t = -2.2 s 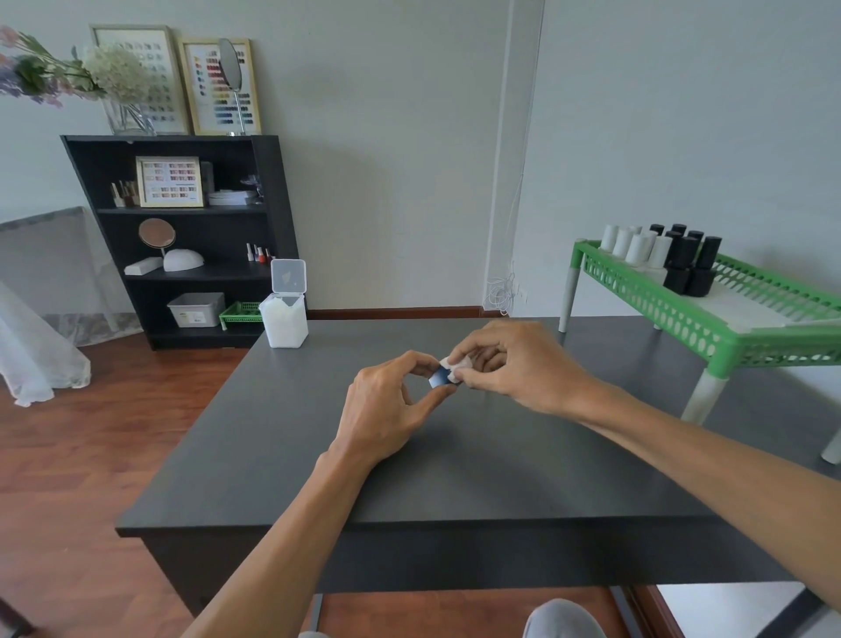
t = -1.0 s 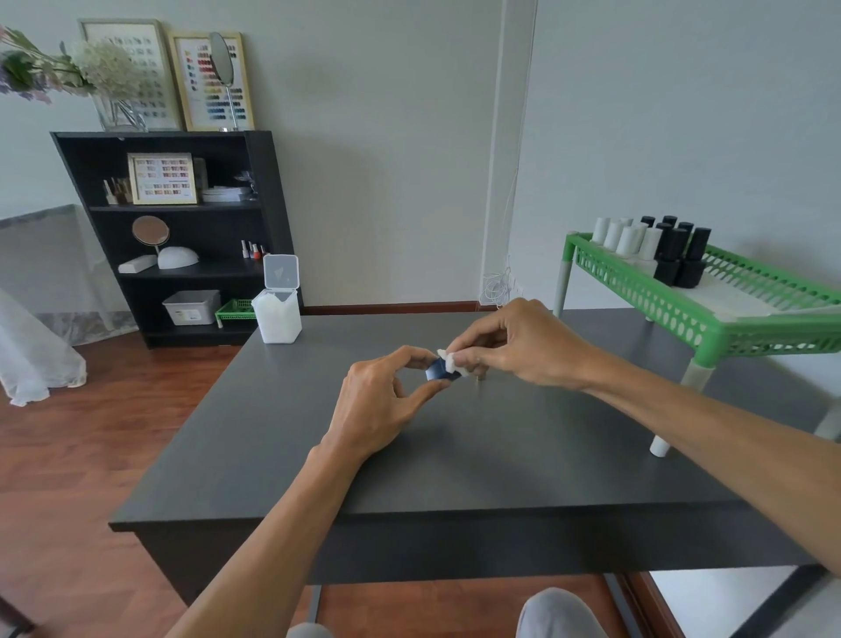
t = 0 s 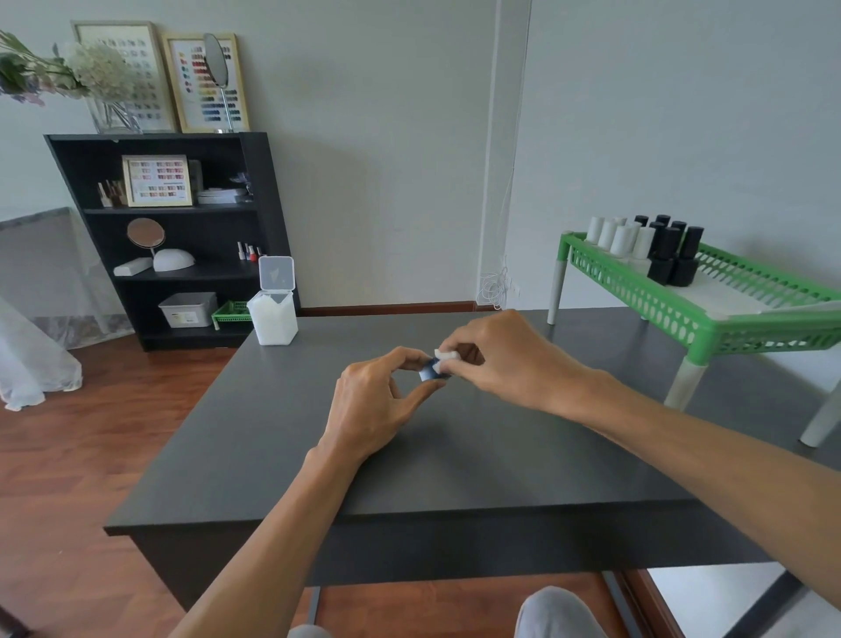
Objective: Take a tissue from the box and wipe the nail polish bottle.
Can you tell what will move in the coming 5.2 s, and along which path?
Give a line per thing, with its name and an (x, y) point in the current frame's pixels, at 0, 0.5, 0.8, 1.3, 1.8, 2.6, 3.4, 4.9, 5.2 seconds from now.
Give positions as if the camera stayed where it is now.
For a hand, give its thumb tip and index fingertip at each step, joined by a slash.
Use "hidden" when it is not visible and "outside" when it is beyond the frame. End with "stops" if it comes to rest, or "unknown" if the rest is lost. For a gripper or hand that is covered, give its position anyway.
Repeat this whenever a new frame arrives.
small white tissue: (445, 358) (438, 360) (443, 350) (445, 349) (453, 326) (435, 340) (443, 347) (439, 367) (442, 380)
right hand: (438, 361)/(437, 361) (439, 361)/(433, 360) (445, 347)/(443, 345) (450, 352)/(442, 342) (458, 331)/(451, 316) (440, 344)/(439, 336) (445, 354)/(445, 349) (438, 367)/(433, 368) (451, 376)/(437, 377)

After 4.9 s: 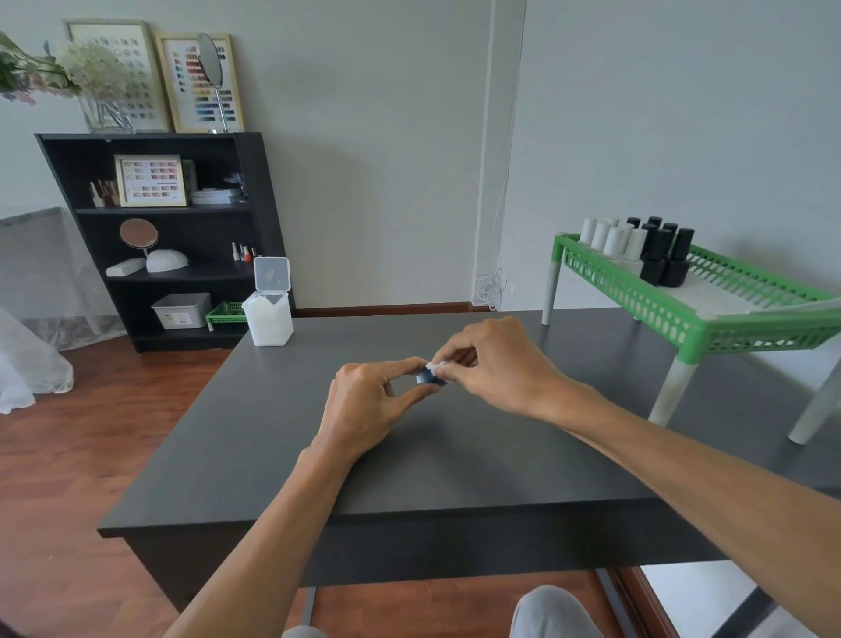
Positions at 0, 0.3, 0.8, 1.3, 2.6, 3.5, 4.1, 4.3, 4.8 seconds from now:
right hand: (433, 367)/(428, 368) (446, 376)/(433, 377) (438, 362)/(433, 358) (443, 352)/(439, 349) (448, 371)/(432, 372) (455, 378)/(442, 369) (443, 372)/(433, 356) stops

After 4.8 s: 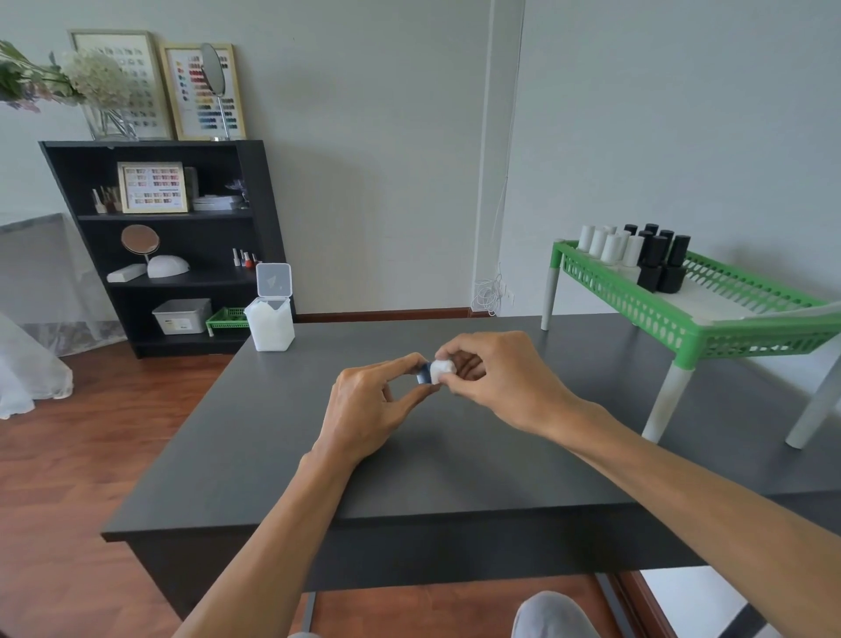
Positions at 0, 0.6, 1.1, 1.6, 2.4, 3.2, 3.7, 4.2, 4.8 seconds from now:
small white tissue: (442, 370) (444, 375) (446, 389) (445, 388) (441, 367) (447, 362) (446, 370) (465, 343) (448, 359)
left hand: (435, 385)/(429, 362) (436, 391)/(433, 367) (442, 394)/(437, 379) (440, 395)/(438, 375) (434, 384)/(423, 361) (436, 387)/(426, 360) (438, 391)/(430, 370) (431, 379)/(418, 357) (433, 384)/(422, 360)
right hand: (441, 374)/(437, 363) (443, 375)/(436, 372) (454, 386)/(436, 380) (451, 387)/(438, 380) (438, 368)/(433, 366) (449, 360)/(448, 352) (441, 366)/(445, 369) (460, 345)/(458, 339) (444, 355)/(440, 348)

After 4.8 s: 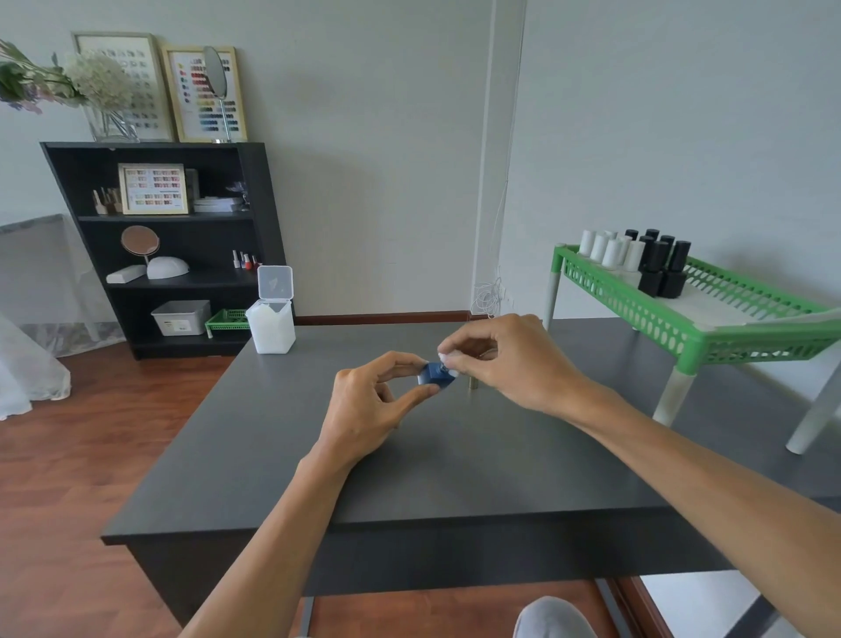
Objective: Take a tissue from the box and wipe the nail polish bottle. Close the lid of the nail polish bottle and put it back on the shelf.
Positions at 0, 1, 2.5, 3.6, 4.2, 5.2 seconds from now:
small white tissue: (449, 363) (443, 376) (506, 346) (448, 345) stops
gold nail polish cap with brush: (473, 379) (473, 379) (473, 379) (473, 379) (478, 368) (469, 320)
right hand: (446, 358)/(441, 352) (447, 372)/(443, 368) (511, 346)/(507, 346) (468, 324)/(463, 332) (472, 384)/(470, 362) (480, 314)/(485, 315)

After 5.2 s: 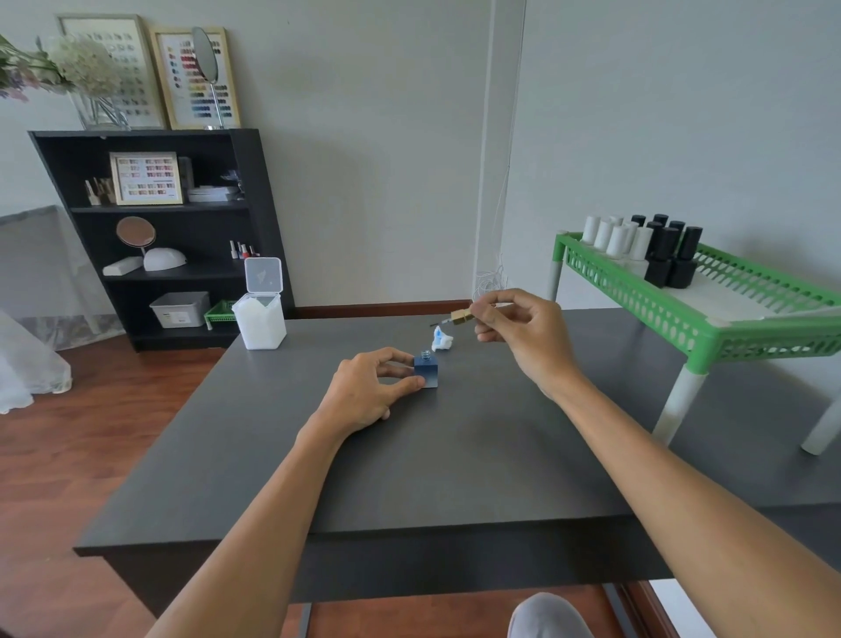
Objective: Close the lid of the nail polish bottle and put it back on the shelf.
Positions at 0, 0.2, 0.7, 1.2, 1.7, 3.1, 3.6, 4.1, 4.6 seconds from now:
gold nail polish cap with brush: (461, 316) (455, 318) (449, 328) (442, 334) (424, 343) stops
right hand: (475, 308)/(481, 308) (468, 309)/(484, 311) (454, 315)/(470, 315) (446, 318)/(463, 316) (424, 341)/(422, 326) (419, 346)/(418, 326) (418, 347)/(432, 329) (417, 348)/(425, 326) (422, 350)/(413, 330)

